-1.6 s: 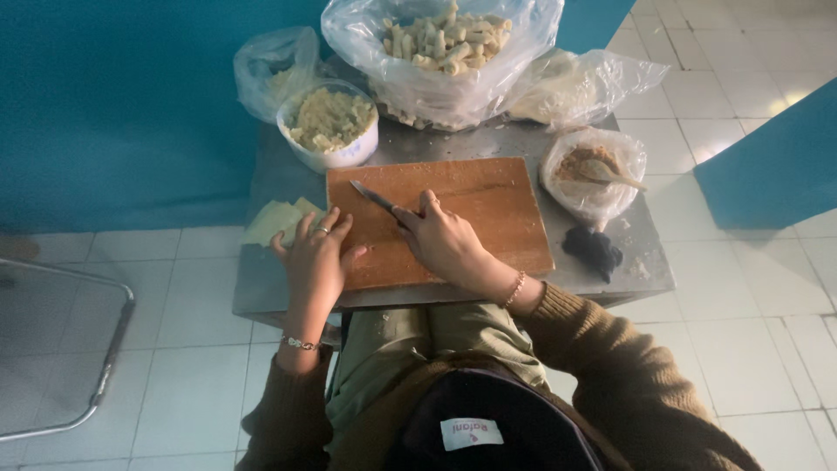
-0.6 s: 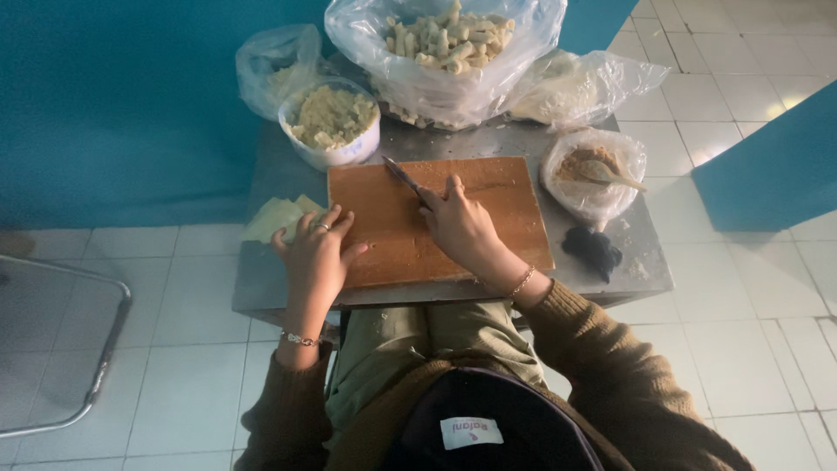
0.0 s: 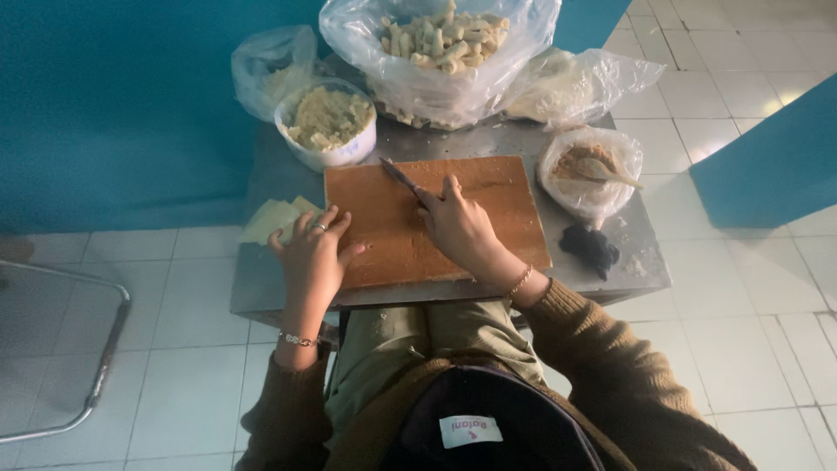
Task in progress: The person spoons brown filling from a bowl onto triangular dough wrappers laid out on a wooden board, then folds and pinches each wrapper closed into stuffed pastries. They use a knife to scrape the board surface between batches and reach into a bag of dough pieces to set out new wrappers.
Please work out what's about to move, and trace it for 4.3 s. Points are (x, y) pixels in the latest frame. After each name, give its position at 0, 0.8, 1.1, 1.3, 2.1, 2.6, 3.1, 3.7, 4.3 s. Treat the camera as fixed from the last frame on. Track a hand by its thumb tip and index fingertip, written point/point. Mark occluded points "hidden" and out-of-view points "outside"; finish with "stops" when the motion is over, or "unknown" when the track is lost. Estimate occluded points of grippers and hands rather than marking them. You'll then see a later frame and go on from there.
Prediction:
black-handled knife: (418, 192) (402, 214) (401, 210) (403, 209) (443, 194) (430, 211) (459, 193) (452, 198) (469, 208)
right hand: (416, 222)/(414, 202) (419, 227)/(415, 207) (415, 222)/(410, 200) (412, 222)/(407, 199) (441, 223)/(439, 205) (447, 228)/(442, 206) (455, 221)/(452, 199) (451, 222)/(447, 201) (474, 226)/(471, 202)

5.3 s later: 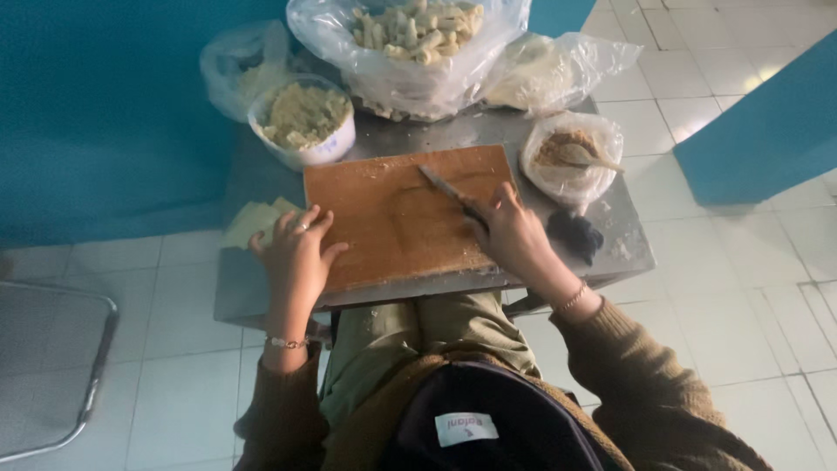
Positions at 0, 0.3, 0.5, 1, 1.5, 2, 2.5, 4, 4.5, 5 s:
black-handled knife: (460, 200) (468, 193) (455, 208) (442, 179) (419, 205) (414, 197) (450, 161) (448, 131) stops
left hand: (345, 244)/(329, 217) (346, 244)/(329, 216) (346, 244)/(329, 217) (346, 245)/(330, 217) (347, 244)/(330, 217) (347, 244)/(330, 217) (361, 206)/(353, 185) (363, 125)/(364, 121) (277, 207)/(248, 186) (264, 211)/(247, 200)
right hand: (472, 219)/(468, 191) (479, 216)/(475, 189) (472, 221)/(466, 194) (440, 203)/(438, 185) (434, 216)/(427, 195) (427, 211)/(423, 193) (451, 184)/(446, 164) (429, 181)/(409, 157) (397, 181)/(396, 153) (411, 143)/(406, 137)

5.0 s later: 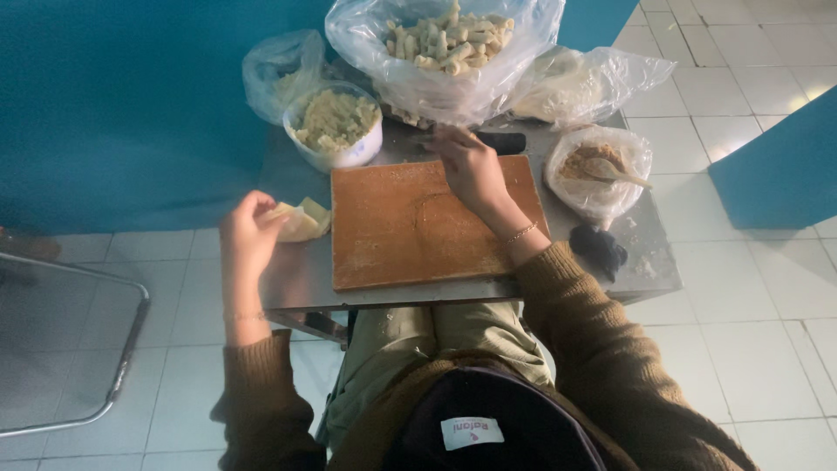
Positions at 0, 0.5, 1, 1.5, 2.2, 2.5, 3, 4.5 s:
stack of triangular dough wrappers: (290, 224) (396, 228) (413, 229) (328, 215) (422, 245) (424, 248) (427, 250) (449, 264)
left hand: (290, 211)/(275, 200) (392, 223)/(388, 197) (376, 221)/(396, 200) (310, 227)/(299, 197) (395, 251)/(387, 205) (411, 261)/(390, 208) (433, 282)/(388, 202) (436, 294)/(428, 213)
right hand: (436, 151)/(431, 145) (406, 207)/(405, 191) (422, 192)/(417, 180) (473, 244)/(483, 216) (431, 283)/(418, 256) (427, 282)/(424, 260) (431, 278)/(427, 262) (481, 216)/(478, 214)

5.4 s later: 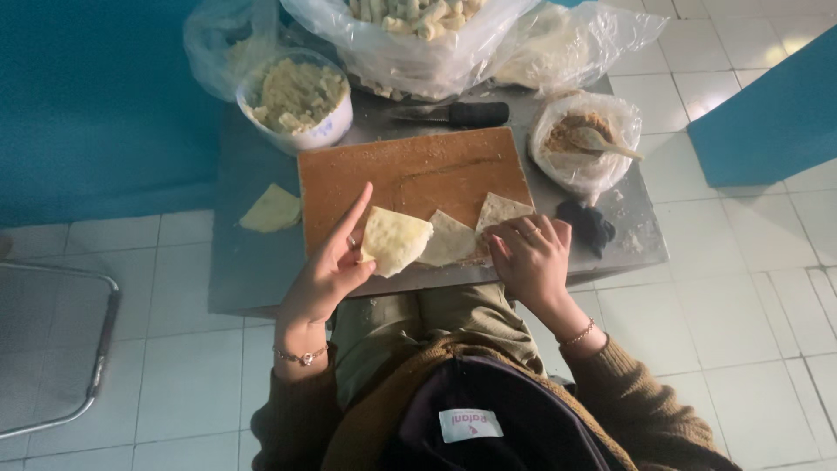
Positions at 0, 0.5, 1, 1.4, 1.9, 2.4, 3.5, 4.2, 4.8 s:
stack of triangular dough wrappers: (394, 239) (383, 232) (385, 232) (403, 237) (414, 243) (417, 241) (435, 270) (392, 256) (392, 251)
triangular dough wrapper: (447, 241) (436, 236) stops
triangular dough wrapper: hidden hidden hidden hidden hidden hidden (466, 223) (480, 159) (474, 160)
left hand: (374, 270)/(366, 190) (366, 260)/(351, 183) (370, 261)/(355, 184) (389, 260)/(378, 188) (389, 247)/(387, 191) (418, 259)/(400, 192) (417, 283)/(420, 204) (374, 269)/(361, 191) (376, 263)/(360, 190)
right hand: (493, 238)/(492, 233) (421, 262)/(423, 252) (464, 228)/(469, 220) (519, 219)/(527, 210) (486, 243)/(497, 216) (422, 249)/(420, 242) (490, 182)/(485, 193) (473, 169)/(475, 164) (470, 171)/(478, 170)

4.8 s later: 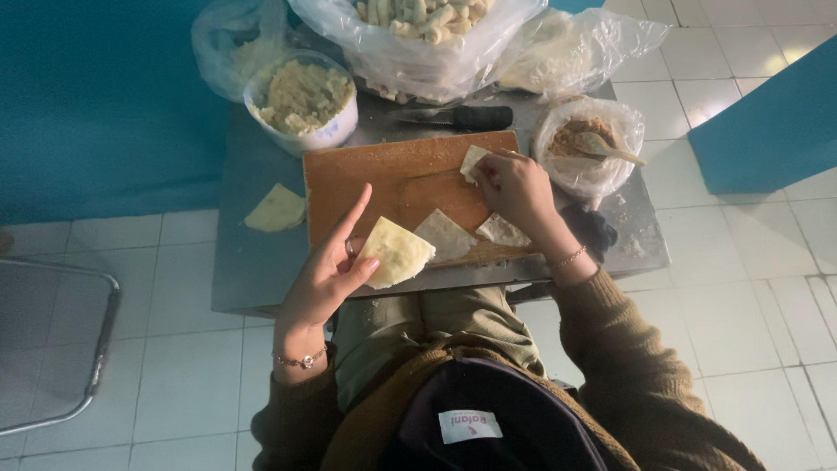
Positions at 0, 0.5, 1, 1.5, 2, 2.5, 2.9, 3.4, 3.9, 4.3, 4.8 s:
stack of triangular dough wrappers: (395, 253) (398, 251) (402, 248) (410, 252) (414, 260) (417, 252) (418, 231) (433, 234) (431, 234) (421, 228) (399, 234)
left hand: (379, 265)/(364, 191) (382, 262)/(367, 190) (389, 260)/(373, 189) (396, 248)/(382, 194) (397, 244)/(382, 199) (414, 285)/(388, 194) (416, 254)/(403, 236) (422, 260)/(422, 245) (425, 257)/(423, 248) (412, 246)/(411, 249) (370, 235)/(376, 237)
right hand: (473, 174)/(480, 173) (514, 163)/(516, 154) (516, 173)/(530, 169) (417, 283)/(415, 267) (427, 293)/(423, 275) (437, 275)/(432, 267) (435, 264)/(434, 251) (434, 267)/(435, 248) (437, 251)/(434, 241) (426, 244)/(421, 237) (471, 194)/(462, 193)

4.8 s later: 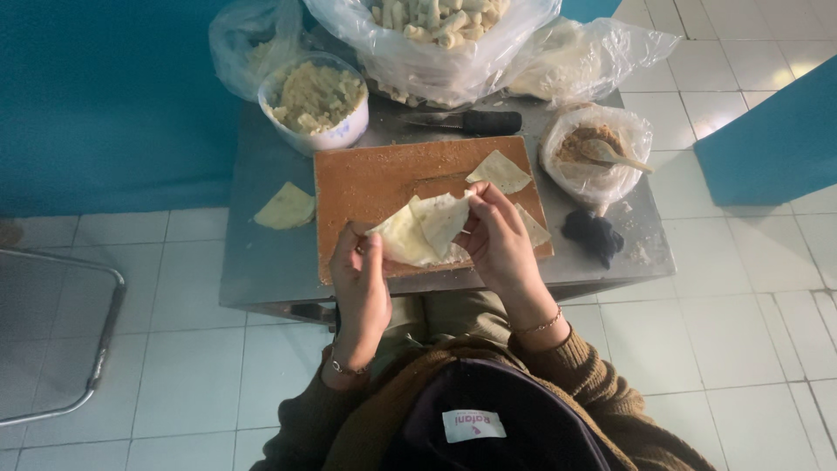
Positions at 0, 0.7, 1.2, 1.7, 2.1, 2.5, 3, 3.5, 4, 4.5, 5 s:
stack of triangular dough wrappers: (405, 235) (417, 238) (389, 252) (353, 245) (351, 244) (361, 235) (387, 217) (390, 215) (398, 229) (394, 232) (374, 240)
triangular dough wrapper: (442, 218) (448, 221) (465, 213) (454, 191) (418, 182) (424, 183) stops
left hand: (376, 236)/(383, 237) (394, 243)/(391, 255) (348, 239)/(351, 234) (313, 231)/(319, 229) (313, 231)/(317, 231) (322, 226)/(326, 221) (372, 228)/(362, 222) (398, 234)/(384, 229) (397, 234)/(384, 236) (386, 236)/(363, 221) (357, 242)/(329, 219)
right hand: (478, 198)/(469, 197) (435, 211)/(476, 188) (467, 194)/(474, 192) (443, 183)/(442, 172) (409, 189)/(410, 154) (448, 180)/(452, 170) (422, 218)/(424, 193) (403, 240)/(402, 221) (414, 237)/(411, 229) (443, 202)/(439, 203) (469, 183)/(457, 181)

